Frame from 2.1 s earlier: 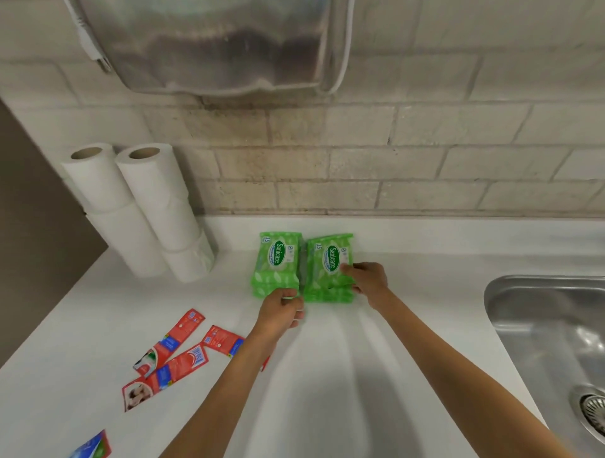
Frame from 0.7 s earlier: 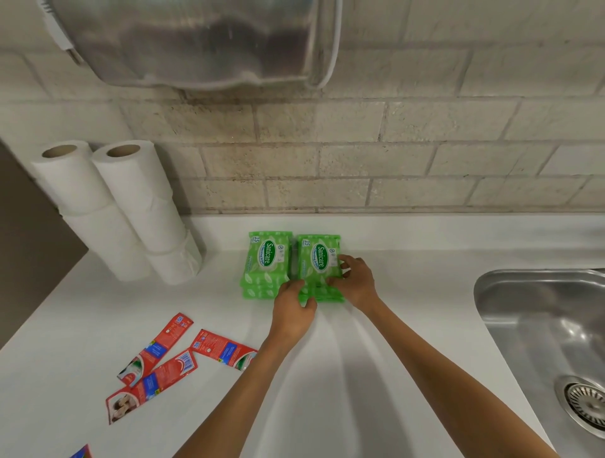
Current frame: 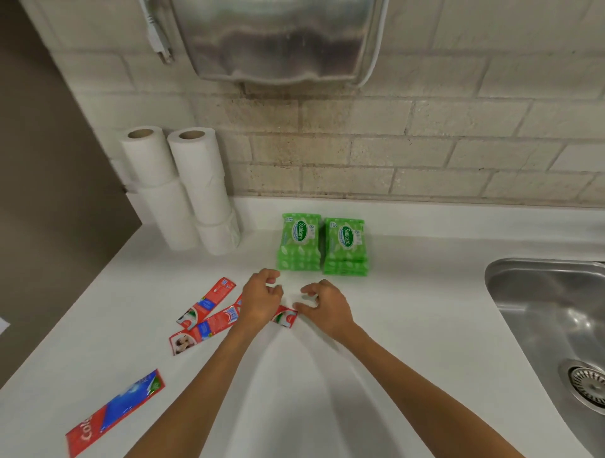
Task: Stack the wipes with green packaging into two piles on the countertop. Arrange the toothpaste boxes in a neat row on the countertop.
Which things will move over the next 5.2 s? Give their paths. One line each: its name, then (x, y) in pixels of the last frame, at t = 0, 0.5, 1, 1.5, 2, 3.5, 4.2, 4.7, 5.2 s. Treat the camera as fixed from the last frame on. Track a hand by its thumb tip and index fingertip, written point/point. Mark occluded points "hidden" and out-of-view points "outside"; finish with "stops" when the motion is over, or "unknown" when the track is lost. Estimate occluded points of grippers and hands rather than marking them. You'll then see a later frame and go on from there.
red and blue toothpaste packet: (283, 316) (251, 306) (259, 307) (304, 318) (404, 298) (401, 251) stops
left hand: (276, 286)/(278, 274) (218, 299)/(225, 291) (242, 292)/(240, 282) (282, 319)/(283, 323) (381, 319)/(386, 319) (377, 292)/(381, 292) (354, 291)/(359, 289) (250, 306)/(254, 299) (206, 311)/(190, 306)
right hand: (293, 304)/(302, 290) (270, 316)/(278, 307) (290, 303)/(286, 305) (325, 292)/(329, 288) (396, 314)/(393, 306) (400, 267)/(397, 252) (373, 277)/(372, 269) (281, 310)/(280, 302) (242, 313)/(244, 304)

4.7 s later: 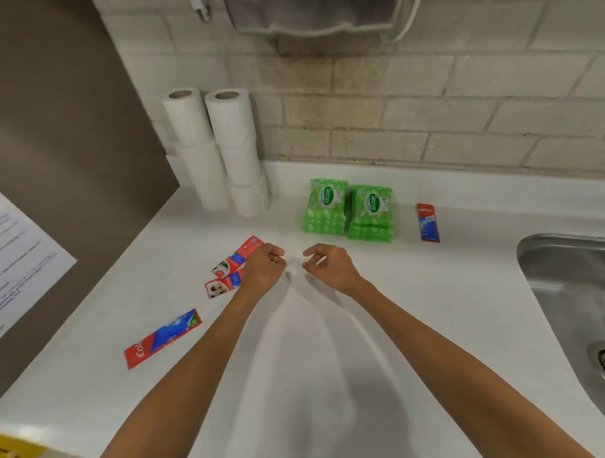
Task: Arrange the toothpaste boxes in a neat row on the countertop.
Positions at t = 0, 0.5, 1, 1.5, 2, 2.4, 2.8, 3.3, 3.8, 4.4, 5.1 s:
red and blue toothpaste packet: (237, 257) (239, 256) (250, 250) (289, 251) (360, 284) (426, 272) (454, 258) (449, 250) (446, 242) (437, 226) (444, 220)
left hand: (276, 260)/(281, 255) (237, 264)/(222, 259) (239, 254)/(236, 253) (289, 283)/(299, 271) (340, 264)/(340, 247) (417, 285)/(419, 280) (446, 270)/(447, 265) (431, 262)/(432, 257) (432, 256)/(433, 252) (424, 251)/(424, 248) (410, 248)/(413, 245)
right hand: (305, 266)/(304, 259) (269, 267)/(271, 260) (270, 258)/(268, 263) (291, 258)/(285, 258) (359, 277)/(355, 273) (441, 255)/(437, 256) (463, 265)/(461, 263) (463, 252)/(471, 241) (453, 255)/(449, 239) (444, 238)/(442, 225) (434, 235)/(432, 224)

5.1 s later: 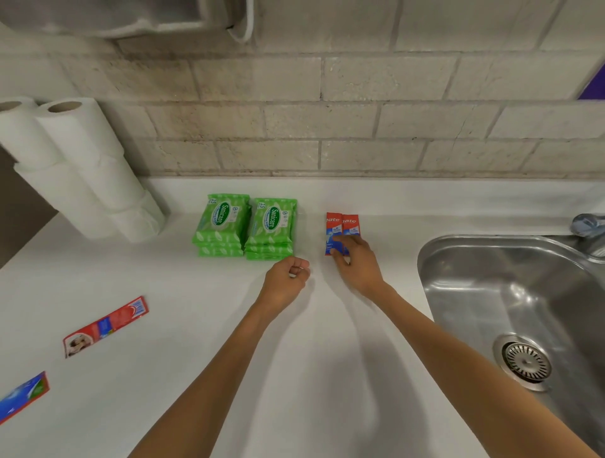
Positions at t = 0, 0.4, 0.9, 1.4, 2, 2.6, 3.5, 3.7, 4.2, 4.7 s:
red and blue toothpaste packet with green leaf: (106, 326) (106, 326) (117, 318) (123, 314) (159, 299) (291, 277) (378, 265) (377, 265) (373, 248) (369, 234)
left hand: (303, 269)/(308, 264) (227, 279)/(233, 271) (114, 319)/(108, 302) (121, 324)/(114, 308) (143, 295)/(154, 289) (267, 287)/(282, 271) (347, 281)/(350, 268) (350, 281)/(352, 269) (343, 270)/(344, 260) (345, 260)/(343, 250)
right hand: (333, 249)/(334, 237) (245, 271)/(244, 267) (145, 307)/(151, 297) (147, 301)/(154, 292) (178, 283)/(178, 296) (294, 290)/(298, 287) (389, 270)/(395, 258) (380, 282)/(380, 256) (373, 264)/(372, 245) (370, 251)/(368, 235)

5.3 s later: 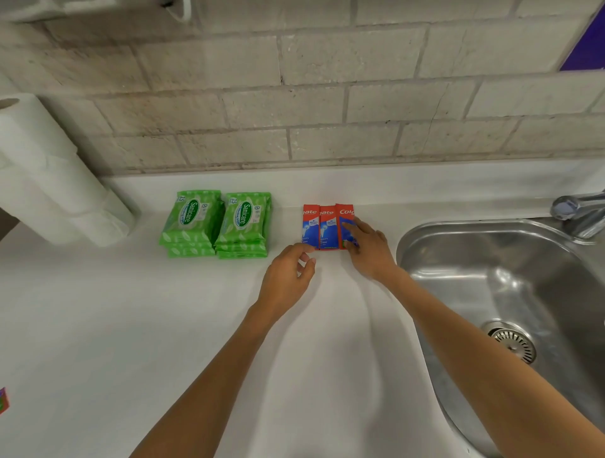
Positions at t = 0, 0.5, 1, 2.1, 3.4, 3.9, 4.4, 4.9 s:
red and blue toothpaste packet with green leaf: (3, 400) (3, 400) (3, 400) (44, 383) (357, 233) (369, 236) (367, 238) (364, 229)
left hand: (312, 258)/(311, 246) (245, 271)/(246, 252) (55, 352)/(56, 327) outside/(7, 385) (285, 265)/(293, 251) (305, 266)/(311, 254) (320, 266)/(323, 255) (320, 260)/(320, 250)
right hand: (346, 241)/(344, 222) (265, 260)/(265, 253) (86, 340)/(89, 336) (43, 381)/(56, 365) (362, 251)/(365, 252) (376, 251)/(378, 257) (370, 255)/(369, 232) (366, 246)/(365, 228)

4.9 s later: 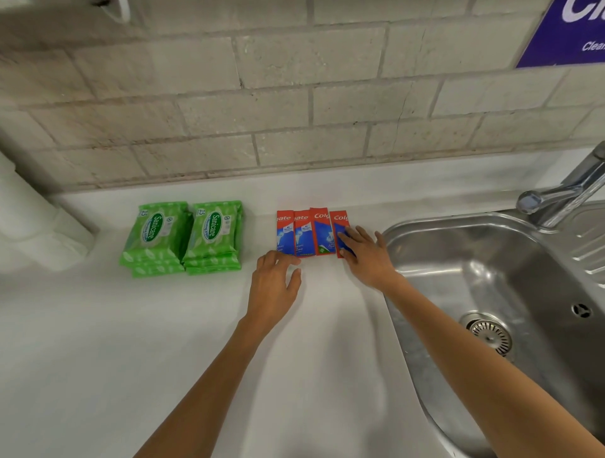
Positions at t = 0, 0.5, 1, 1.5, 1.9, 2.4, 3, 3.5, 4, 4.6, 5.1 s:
red and blue toothpaste packet with green leaf: (340, 231) (337, 227) (337, 221) (336, 219) (334, 221) (332, 219) (333, 220) (333, 220) (333, 220) (333, 220) (334, 230)
left hand: (295, 269)/(295, 259) (295, 268)/(295, 258) (298, 258)/(293, 235) (307, 248)/(302, 227) (301, 250)/(298, 229) (301, 249)/(297, 228) (301, 249)/(298, 227) (300, 249)/(296, 227) (298, 246)/(289, 223) (299, 247)/(286, 223) (293, 248)/(286, 223)
right hand: (342, 250)/(341, 231) (339, 245)/(338, 227) (322, 243)/(325, 220) (322, 241)/(322, 222) (316, 245)/(319, 224) (315, 243)/(319, 222) (315, 242)/(320, 220) (314, 244)/(317, 224) (314, 242)/(319, 220) (314, 243)/(319, 221) (306, 242)/(308, 221)

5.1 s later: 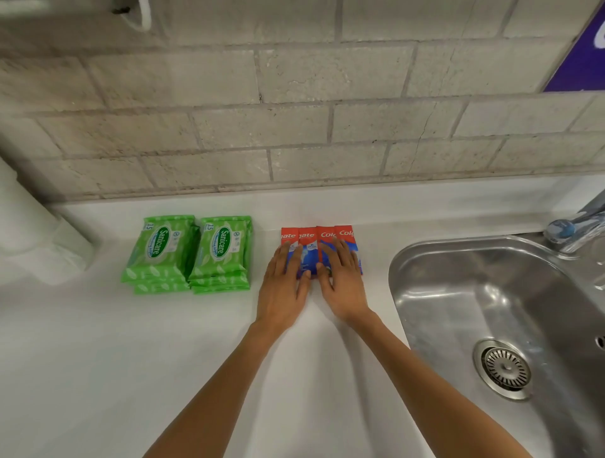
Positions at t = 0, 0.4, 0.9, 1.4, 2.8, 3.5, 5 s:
green wipes pack: (222, 247) (222, 247) (218, 249) (204, 249) (204, 249) (203, 249) (179, 250)
stack of green wipes packs: (161, 252) (161, 252) (165, 253) (161, 253) (156, 253) (160, 252) (140, 254)
left hand: (306, 268)/(298, 241) (186, 260)/(177, 239) (138, 251)/(134, 245) (148, 257)/(156, 249) (148, 258)/(155, 241) (144, 251)/(153, 233) outside
right hand: (319, 262)/(320, 240) (253, 254)/(262, 246) (230, 246)/(241, 249) (223, 252)/(220, 244) (222, 256)/(217, 252) (222, 254)/(218, 244) (15, 265)/(78, 221)

